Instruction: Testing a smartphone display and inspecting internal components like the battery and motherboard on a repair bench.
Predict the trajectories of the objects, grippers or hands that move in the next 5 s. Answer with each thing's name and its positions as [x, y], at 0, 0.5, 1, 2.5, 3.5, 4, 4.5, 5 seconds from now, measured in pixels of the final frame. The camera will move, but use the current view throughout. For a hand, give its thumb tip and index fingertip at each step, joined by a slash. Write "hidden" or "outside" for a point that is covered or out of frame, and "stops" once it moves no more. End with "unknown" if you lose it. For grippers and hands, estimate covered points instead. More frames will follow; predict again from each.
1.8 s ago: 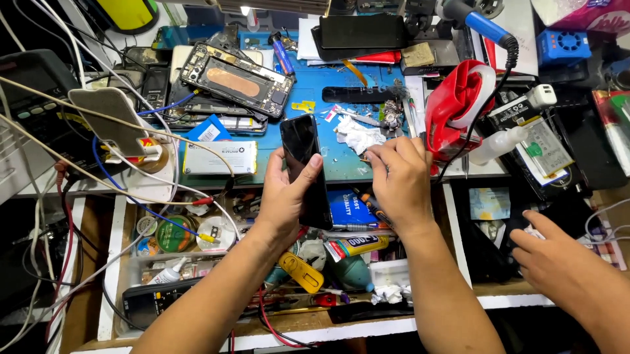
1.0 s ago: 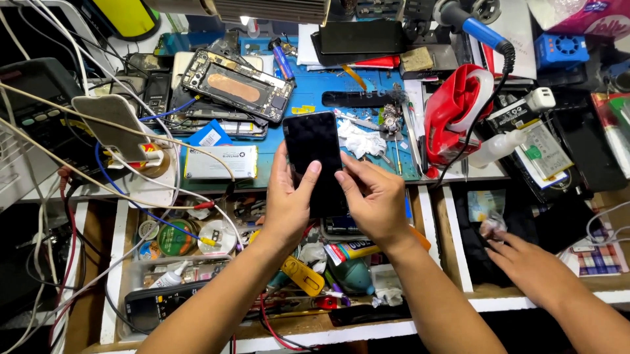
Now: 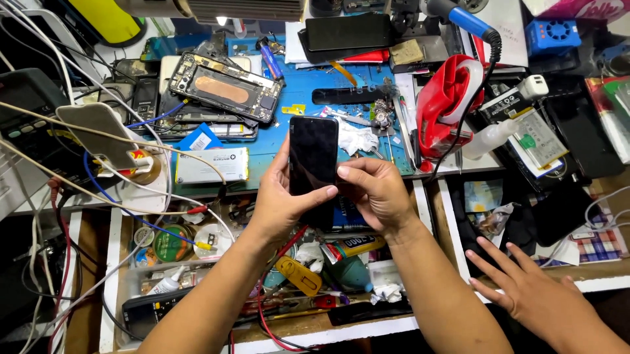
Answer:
black smartphone: [314, 169] [316, 171] [315, 168] [315, 170] [310, 166] [304, 151] [318, 159] [316, 155]
left hand: [334, 191]/[293, 126] [335, 194]/[297, 127] [335, 194]/[297, 127] [336, 194]/[297, 127] [336, 188]/[290, 126] [264, 145]/[265, 115] [272, 151]/[284, 124] [263, 155]/[277, 128]
right hand: [343, 171]/[340, 167] [341, 172]/[341, 172] [343, 172]/[343, 172] [343, 171]/[341, 170] [340, 166]/[337, 162] [345, 185]/[321, 183] [383, 160]/[368, 124] [514, 136]/[524, 118]

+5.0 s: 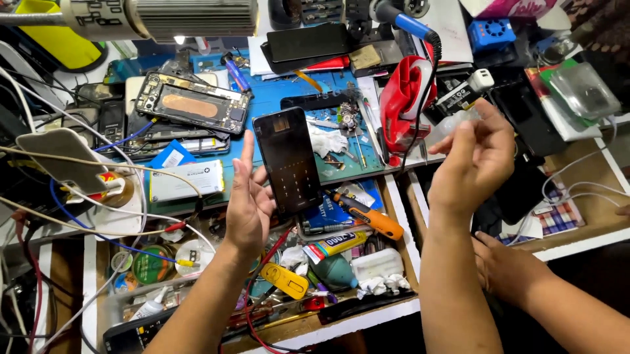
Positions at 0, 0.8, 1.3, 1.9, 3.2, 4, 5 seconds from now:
black smartphone: [287, 160] [285, 163] [286, 165] [284, 168] [279, 177] [286, 184] [291, 187]
left hand: [235, 164]/[247, 138] [227, 170]/[241, 138] [228, 174]/[240, 144] [270, 179]/[244, 146] [285, 177]/[272, 145] [293, 184]/[278, 148] [297, 189]/[286, 153]
right hand: [461, 124]/[467, 107] [424, 120]/[420, 118] [427, 135]/[420, 138] [436, 131]/[436, 130] [316, 168]/[316, 155] [308, 183]/[316, 133] [316, 187]/[315, 132]

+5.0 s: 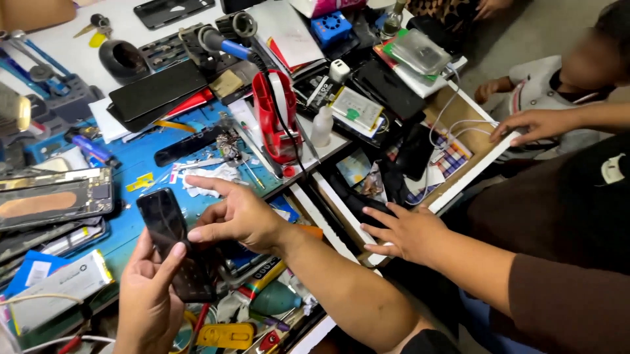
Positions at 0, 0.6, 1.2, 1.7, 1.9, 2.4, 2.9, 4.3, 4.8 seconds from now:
black smartphone: [177, 244] [178, 244] [177, 246] [147, 218] [154, 217] [159, 214] [169, 214] [418, 29] [346, 86]
left hand: [182, 245]/[164, 210] [183, 245]/[167, 212] [176, 248]/[164, 234] [102, 257]/[110, 204] [97, 266]/[112, 208] [97, 270]/[114, 215] [105, 294]/[136, 227] [175, 339]/[147, 267] [192, 328]/[148, 259]
right hand: [196, 237]/[185, 178] [194, 228]/[182, 184] [189, 229]/[175, 209] [197, 201]/[175, 204] [203, 196]/[179, 201] [213, 236]/[188, 205] [208, 209]/[190, 203] [374, 45]/[453, 21] [346, 118]/[374, 79]

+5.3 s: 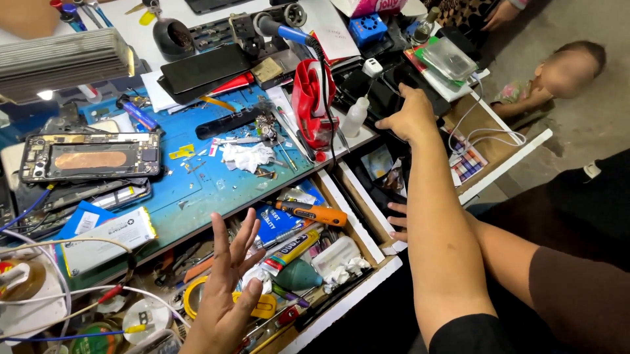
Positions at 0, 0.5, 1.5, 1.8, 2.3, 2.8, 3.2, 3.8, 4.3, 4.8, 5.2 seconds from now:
beige test lead with red alligator clip: [22, 335] [22, 335] [22, 335] [22, 335] [22, 335] [22, 335] [22, 335] [22, 335] [22, 335] [22, 335] outside
left hand: [257, 272]/[215, 210] [241, 266]/[202, 211] [298, 294]/[292, 288] [287, 280]/[293, 266] [288, 281]/[295, 264] [279, 276]/[298, 261] [286, 276]/[300, 261] [285, 277]/[299, 262] [279, 274]/[293, 262] [161, 282]/[150, 271] [125, 291]/[108, 282]
right hand: [377, 126]/[404, 83] [313, 118]/[324, 94] [199, 248]/[190, 244] [199, 243]/[197, 236] [202, 235]/[202, 233] [204, 232]/[202, 229] [205, 232]/[202, 229] [203, 232]/[202, 229] [203, 224]/[198, 217] [209, 217]/[194, 199] [208, 221]/[196, 212]

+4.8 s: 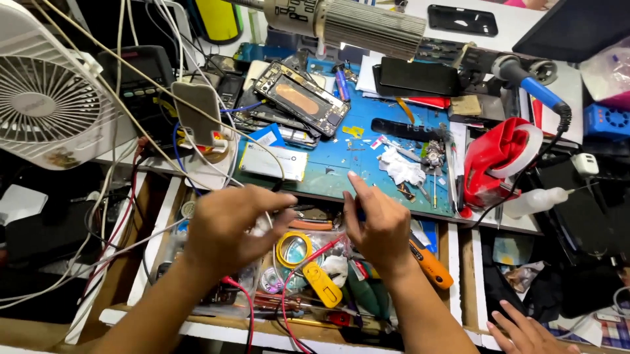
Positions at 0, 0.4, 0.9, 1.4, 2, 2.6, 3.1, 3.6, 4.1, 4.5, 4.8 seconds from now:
beige test lead with red alligator clip: [148, 140] [145, 133] [160, 145] [137, 134] [129, 116] [166, 156] [162, 150] [151, 138] [143, 126] [121, 119] [141, 175]
beige test lead with black alligator clip: [182, 102] [182, 102] [182, 102] [183, 99] [175, 94] [217, 119] [213, 120] [201, 118] [191, 107] [173, 100] [142, 139]
left hand: [295, 217]/[298, 203] [257, 200]/[253, 187] [262, 202]/[257, 183] [264, 200]/[261, 186] [267, 195]/[261, 191] [260, 196]/[256, 192] [258, 199]/[254, 191] [258, 204]/[248, 192] [255, 202]/[251, 197] [222, 224]/[219, 213] [163, 229]/[164, 195]
right hand: [347, 193]/[350, 173] [342, 195]/[340, 182] [341, 195]/[339, 186] [289, 200]/[289, 190] [284, 185]/[282, 189] [257, 206]/[278, 205] [269, 203]/[277, 197] [269, 190]/[278, 197] [274, 188]/[282, 198] [266, 205]/[255, 194] [252, 225]/[232, 206]

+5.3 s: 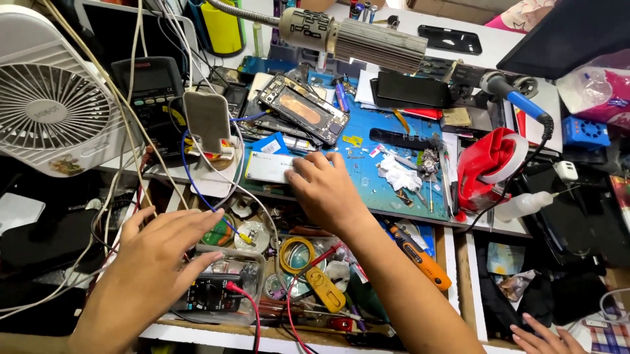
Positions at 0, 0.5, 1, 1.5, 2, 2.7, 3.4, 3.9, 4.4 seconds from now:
white phone battery with yellow edges: [277, 168] [326, 165] [322, 185] [324, 190] [331, 193] [412, 152] [366, 138] [339, 150] [341, 151]
left hand: [216, 260]/[222, 218] [297, 212]/[283, 172] [338, 188]/[328, 178] [346, 198]/[330, 188] [349, 200]/[336, 191] [445, 153]/[423, 141] [389, 137]/[377, 121] [344, 141]/[342, 127] [345, 142]/[345, 128]
right hand: [296, 181]/[290, 173] [337, 185]/[337, 179] [358, 195]/[357, 186] [352, 195]/[349, 189] [354, 195]/[350, 197] [395, 183]/[391, 191] [370, 193]/[373, 198] stops

